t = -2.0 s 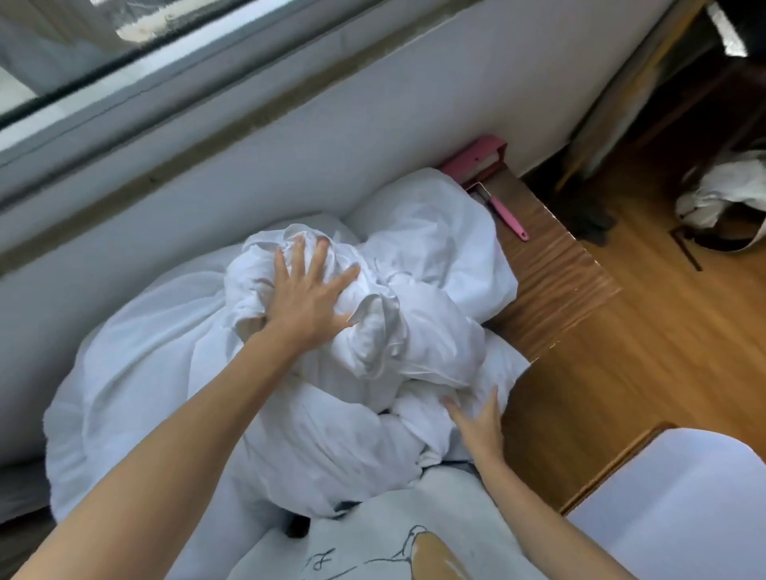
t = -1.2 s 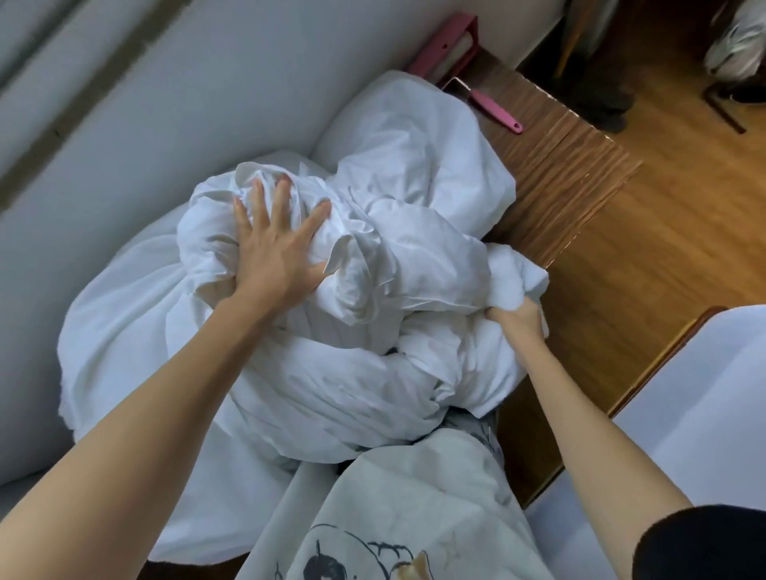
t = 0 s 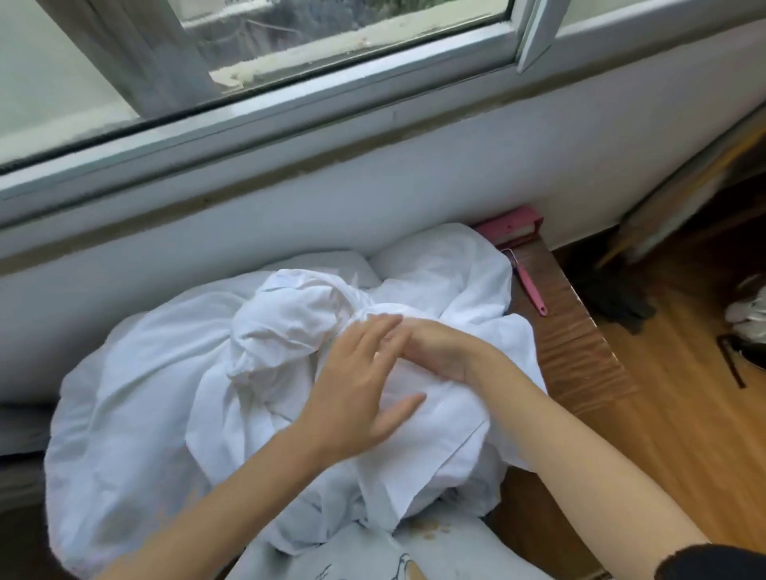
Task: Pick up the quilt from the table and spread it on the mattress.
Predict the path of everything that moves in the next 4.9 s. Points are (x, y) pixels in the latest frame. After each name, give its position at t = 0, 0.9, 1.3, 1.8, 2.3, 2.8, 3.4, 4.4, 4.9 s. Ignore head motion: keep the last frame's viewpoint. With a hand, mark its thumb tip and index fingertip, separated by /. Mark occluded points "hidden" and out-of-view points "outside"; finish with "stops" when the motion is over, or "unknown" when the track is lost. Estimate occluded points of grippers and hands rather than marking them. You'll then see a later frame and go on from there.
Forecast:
white quilt: (305, 389) (290, 363) (257, 393) (249, 391) (292, 385) (289, 366) (209, 423) (177, 420) (187, 429)
left hand: (419, 385)/(402, 329) (190, 250)/(150, 259) (182, 359)/(156, 304) (233, 342)/(208, 299) (232, 366)/(212, 315) (222, 344)/(213, 330) (236, 309)/(235, 287) (104, 348)/(106, 361) (56, 489)/(21, 493)
right hand: (377, 341)/(361, 344) (359, 364)/(402, 263) (203, 374)/(217, 308) (241, 384)/(234, 350) (433, 256)/(464, 270) (330, 312)/(332, 295) (213, 415)/(187, 390) (163, 362)/(184, 350) (181, 427)/(241, 361)

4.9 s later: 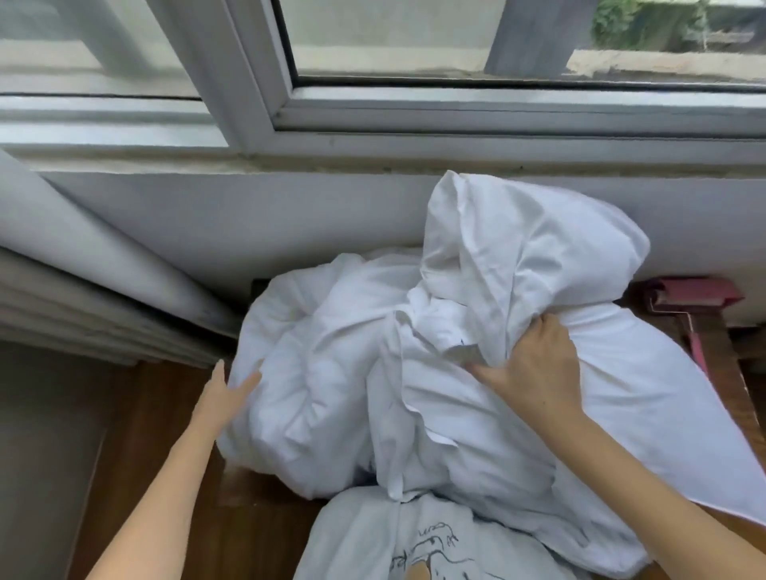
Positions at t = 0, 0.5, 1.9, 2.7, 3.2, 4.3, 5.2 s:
white quilt: (455, 371) (435, 375) outside hidden hidden outside outside
left hand: (264, 371)/(220, 361) (295, 350)/(283, 336) unknown
right hand: (457, 367)/(527, 329) (458, 338)/(536, 316) outside unknown

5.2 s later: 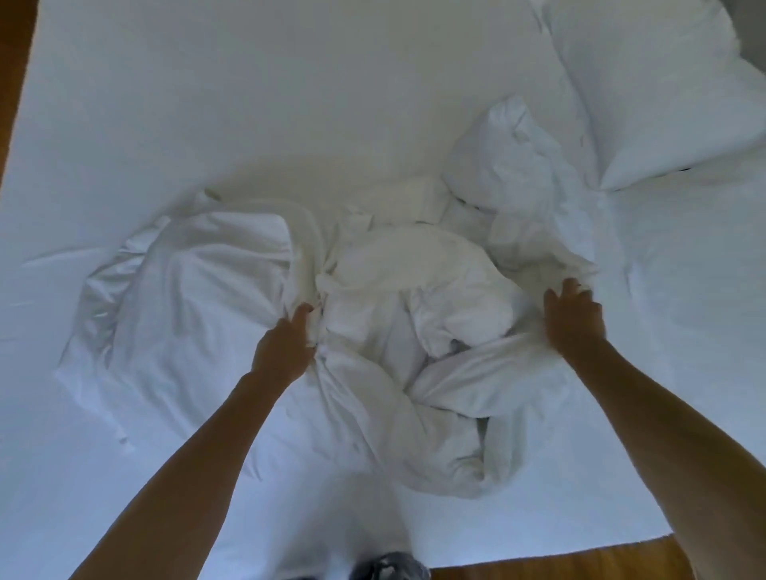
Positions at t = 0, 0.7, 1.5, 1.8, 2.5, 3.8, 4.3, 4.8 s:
white quilt: (347, 323) (361, 421) outside outside outside outside outside outside
left hand: (314, 342)/(306, 307) outside outside outside outside outside outside outside
right hand: (560, 307)/(560, 299) (300, 560)/(340, 511) outside outside outside outside outside outside

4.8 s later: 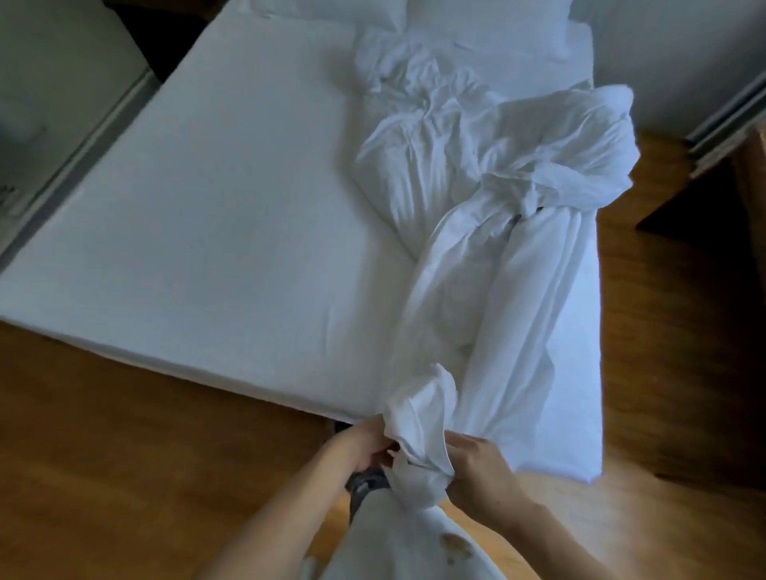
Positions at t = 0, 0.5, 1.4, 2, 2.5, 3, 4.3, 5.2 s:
white quilt: (491, 215) (362, 133) outside outside (309, 225) (309, 225) (327, 185) (254, 143)
left hand: (388, 433)/(391, 426) (266, 275)/(275, 284) outside outside outside (19, 285)/(45, 278) (258, 153)/(264, 153) (236, 181)/(239, 164)
right hand: (455, 474)/(447, 467) (281, 318)/(263, 303) outside outside outside (2, 399)/(46, 394) (330, 163)/(340, 172) (302, 205)/(327, 187)

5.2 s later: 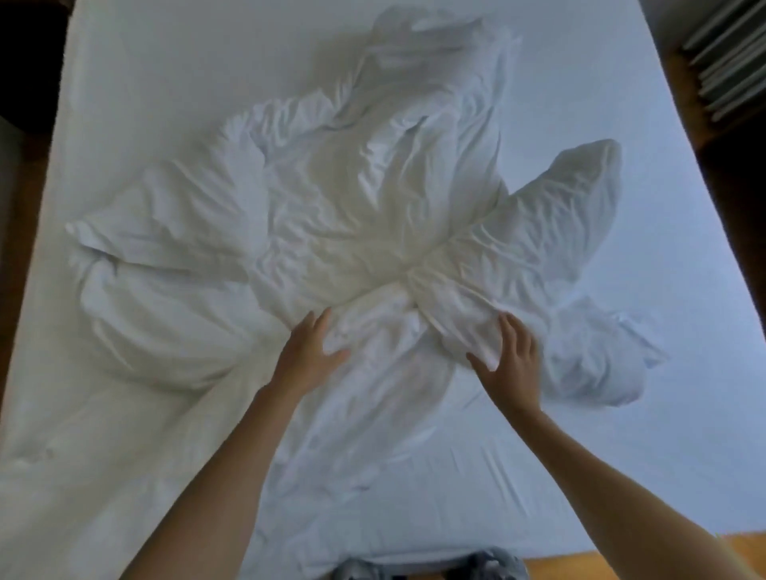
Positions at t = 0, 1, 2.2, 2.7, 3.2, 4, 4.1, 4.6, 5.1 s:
white quilt: (341, 269) (440, 348) (594, 536) (749, 505) outside outside outside outside (482, 365)
left hand: (349, 349)/(325, 308) (496, 517)/(468, 503) outside outside outside outside outside outside outside
right hand: (471, 358)/(504, 321) (652, 458)/(637, 447) outside outside outside outside outside outside outside

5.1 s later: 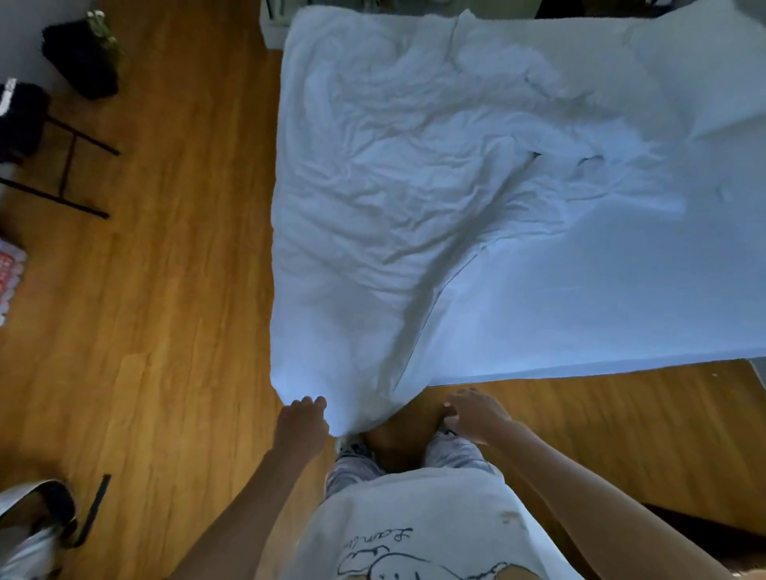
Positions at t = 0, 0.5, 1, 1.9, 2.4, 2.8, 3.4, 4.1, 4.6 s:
white quilt: (407, 185) (407, 185) (407, 185) (454, 187) (490, 187) (562, 192) (588, 195) (624, 238) (687, 213)
left hand: (320, 414)/(322, 403) (474, 369)/(470, 355) (555, 304)/(554, 286) (496, 238)/(491, 218) (585, 269)/(573, 265) (662, 337)/(624, 315) (675, 340)/(652, 333) (738, 287)/(697, 267) outside
right hand: (445, 413)/(442, 400) (594, 377)/(585, 366) (654, 334)/(648, 316) (555, 224)/(546, 210) (624, 234)/(612, 237) (738, 345)/(735, 340) (757, 306)/(742, 301) (721, 234)/(711, 224) outside

